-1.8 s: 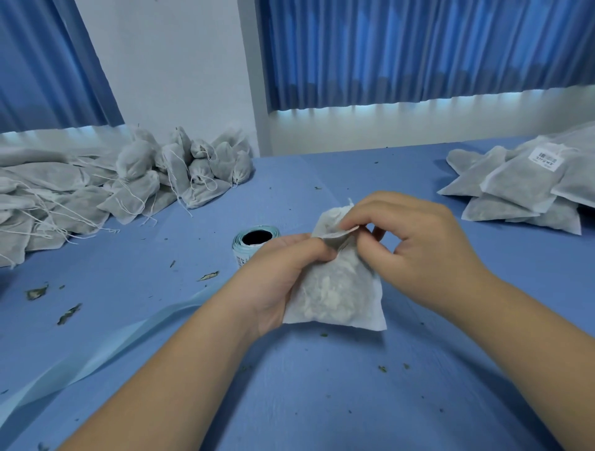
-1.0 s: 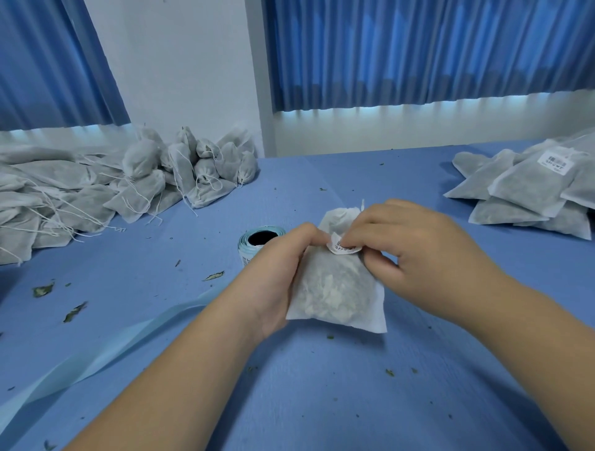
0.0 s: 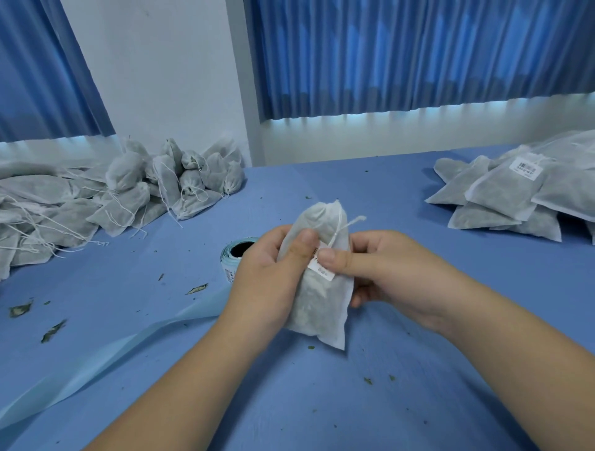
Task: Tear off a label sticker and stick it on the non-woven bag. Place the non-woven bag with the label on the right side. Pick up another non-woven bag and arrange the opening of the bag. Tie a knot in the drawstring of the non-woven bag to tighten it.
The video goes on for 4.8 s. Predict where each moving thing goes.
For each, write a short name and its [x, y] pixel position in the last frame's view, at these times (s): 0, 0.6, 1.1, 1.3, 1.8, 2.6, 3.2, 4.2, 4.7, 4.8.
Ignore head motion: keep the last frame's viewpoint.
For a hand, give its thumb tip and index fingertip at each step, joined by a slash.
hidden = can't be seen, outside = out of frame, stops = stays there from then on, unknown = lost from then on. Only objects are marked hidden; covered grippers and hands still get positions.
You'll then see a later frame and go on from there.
white non-woven drawstring bag: [321, 284] [346, 275] [408, 238] [427, 202] outside hidden hidden hidden hidden hidden
white barcode label sticker: [322, 267] [345, 248] [401, 210] [418, 179] hidden hidden hidden hidden hidden hidden
white non-woven drawstring bag: [196, 204] [196, 204] [196, 204] [196, 204] [196, 204] [196, 204] [196, 204] [190, 198] [183, 243] [196, 238]
roll of labels with blue backing strip: [239, 257] [239, 257] [239, 257] [239, 257] [239, 257] [239, 257] [231, 258] [223, 256] [209, 252] [237, 259]
left hand: [323, 226]/[320, 244] [339, 220]/[358, 247] [383, 175]/[397, 207] [389, 151]/[413, 183] [437, 161]/[457, 180] [192, 225]/[201, 230] [175, 233]/[185, 214] [170, 223]/[188, 211] [199, 158]/[235, 141] [229, 157]/[268, 143]
right hand: [318, 260]/[315, 270] [345, 223]/[343, 256] [404, 221]/[391, 219] [426, 228]/[414, 221] [509, 187]/[503, 185] [236, 226]/[219, 225] [213, 230]/[215, 243] [230, 223]/[231, 238] [193, 244]/[210, 205] [206, 239]/[222, 228]

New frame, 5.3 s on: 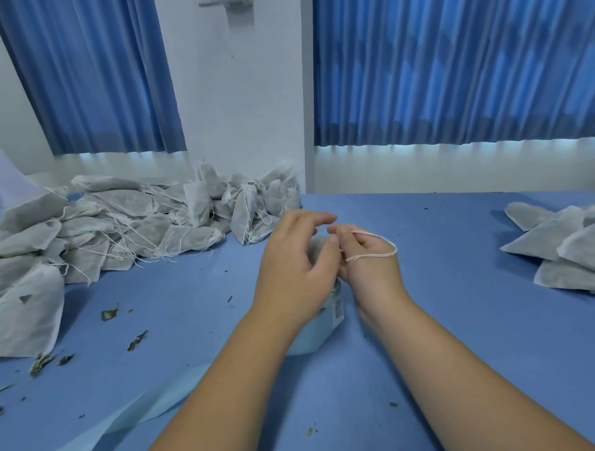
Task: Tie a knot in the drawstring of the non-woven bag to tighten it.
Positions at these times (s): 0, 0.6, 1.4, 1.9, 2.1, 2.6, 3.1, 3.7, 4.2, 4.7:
white non-woven drawstring bag: [318, 251] [376, 241] [365, 375] [360, 369] [359, 366] [364, 359] [367, 372] [365, 367] [365, 376] [363, 375]
left hand: [331, 238]/[339, 221] [390, 252]/[400, 227] [424, 310]/[421, 326] [422, 304]/[425, 319] [429, 307]/[433, 327] [408, 273]/[433, 285] [455, 307]/[456, 330] [423, 291]/[420, 310] [436, 307]/[437, 322] [442, 304]/[433, 316]
right hand: [335, 231]/[322, 234] [414, 171]/[386, 192] [497, 267]/[506, 259] [420, 300]/[420, 320] [428, 296]/[431, 310] [412, 298]/[435, 325] [428, 288]/[428, 299] [423, 294]/[424, 305] [453, 308]/[446, 315] [443, 304]/[447, 313]

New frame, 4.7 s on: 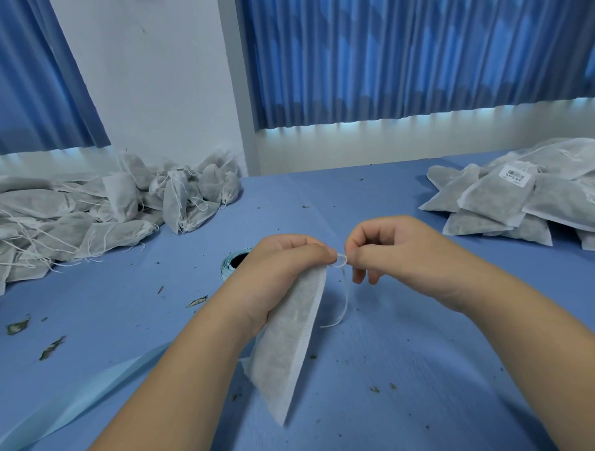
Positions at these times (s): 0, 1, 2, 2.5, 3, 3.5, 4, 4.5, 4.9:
white non-woven drawstring bag: [288, 337] [290, 334] [294, 341] [291, 344] [299, 345] [299, 346] [294, 344] [295, 346] [298, 350]
left hand: [340, 257]/[335, 270] [329, 245]/[332, 256] [332, 246]/[336, 266] [338, 253]/[339, 271] [333, 247]/[337, 268] [332, 245]/[336, 268] [335, 246]/[336, 262] [332, 248]/[334, 263] [335, 253]/[335, 272]
right hand: [346, 259]/[347, 266] [335, 253]/[334, 270] [335, 253]/[337, 267] [333, 261]/[335, 267] [344, 248]/[343, 259] [326, 255]/[334, 266] [345, 250]/[350, 264] [347, 235]/[355, 238] [352, 234]/[362, 241]

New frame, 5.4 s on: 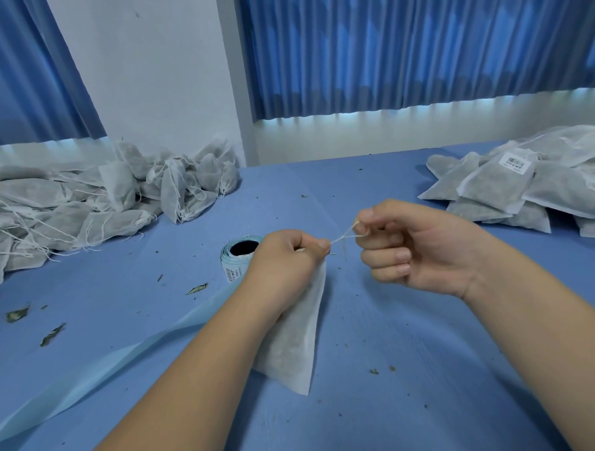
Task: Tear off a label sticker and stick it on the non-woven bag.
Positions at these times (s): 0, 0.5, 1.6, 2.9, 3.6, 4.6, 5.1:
white non-woven drawstring bag: [294, 330] [332, 328] [329, 260] [227, 332] [230, 334] [292, 295] [318, 296]
white barcode label sticker: hidden hidden hidden [254, 275] [256, 273] [347, 171] [322, 213]
left hand: [324, 237]/[324, 255] [357, 248]/[361, 269] [328, 231]/[345, 235] [212, 303]/[205, 325] [216, 306]/[204, 328] [293, 266]/[285, 278] [327, 267]/[327, 273]
right hand: [359, 223]/[375, 229] [392, 196]/[414, 201] [341, 244]/[318, 241] [264, 262]/[279, 267] [276, 271]/[273, 280] [355, 187]/[347, 189] [337, 217]/[333, 221]

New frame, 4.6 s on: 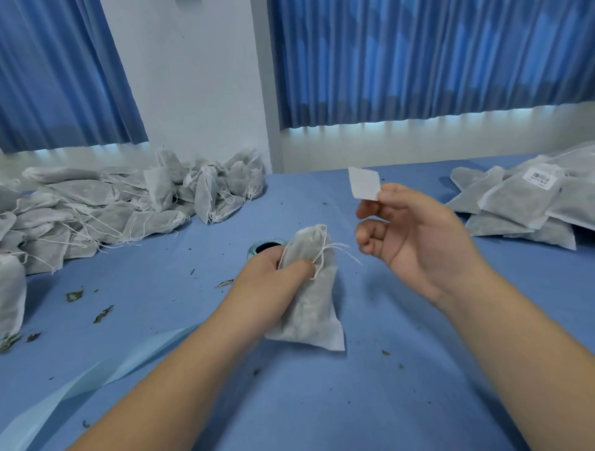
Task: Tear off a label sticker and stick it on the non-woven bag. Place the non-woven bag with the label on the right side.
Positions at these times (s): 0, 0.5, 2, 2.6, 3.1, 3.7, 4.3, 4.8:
white non-woven drawstring bag: [310, 293] [337, 292] [318, 286] [323, 276] [324, 278] [327, 276] [403, 234] outside
white barcode label sticker: [364, 183] [342, 219] [327, 252] [329, 247] [332, 253] [337, 248] [406, 210] outside
left hand: [312, 266]/[304, 277] [343, 269]/[344, 276] [325, 251]/[342, 259] [322, 226]/[335, 254] [334, 226]/[334, 259] [328, 233]/[339, 258] [383, 229]/[386, 237] [546, 168]/[554, 177]
right hand: [371, 197]/[364, 199] [354, 224]/[351, 227] [347, 258]/[324, 260] [315, 252]/[332, 243] [325, 235]/[335, 255] [322, 256]/[324, 257] [383, 257]/[377, 261] outside

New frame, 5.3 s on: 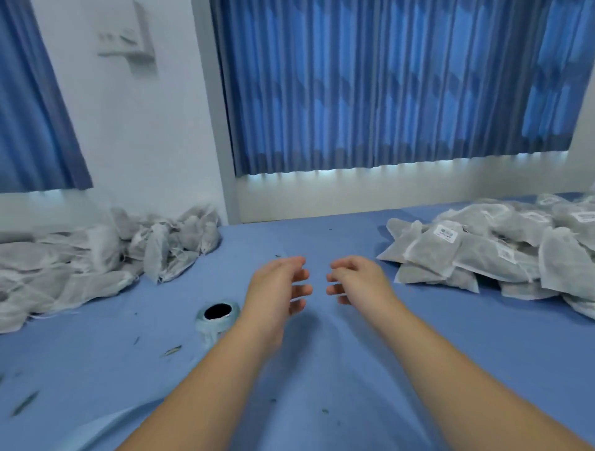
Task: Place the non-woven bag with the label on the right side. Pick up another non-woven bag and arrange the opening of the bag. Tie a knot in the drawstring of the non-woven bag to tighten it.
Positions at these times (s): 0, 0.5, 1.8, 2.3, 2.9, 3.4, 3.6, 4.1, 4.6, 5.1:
white non-woven drawstring bag: [93, 287] [93, 287] [93, 287] [93, 287] [105, 284] [161, 257] [216, 257] [293, 301] [274, 340] [255, 356]
left hand: [302, 263]/[307, 261] [217, 355]/[201, 356] [119, 343]/[137, 329] [122, 312]/[125, 303] [109, 299]/[105, 306] [137, 251]/[156, 240] [190, 251]/[211, 235] [289, 255]/[294, 252] [316, 273]/[316, 285] [293, 288]/[300, 300]
right hand: [334, 272]/[329, 268] [246, 327]/[217, 314] [199, 334]/[201, 317] [187, 317]/[198, 311] [183, 315]/[196, 310] [209, 290]/[213, 279] [244, 271]/[257, 246] [298, 280]/[304, 285] [294, 292]/[306, 306] [301, 280]/[298, 291]

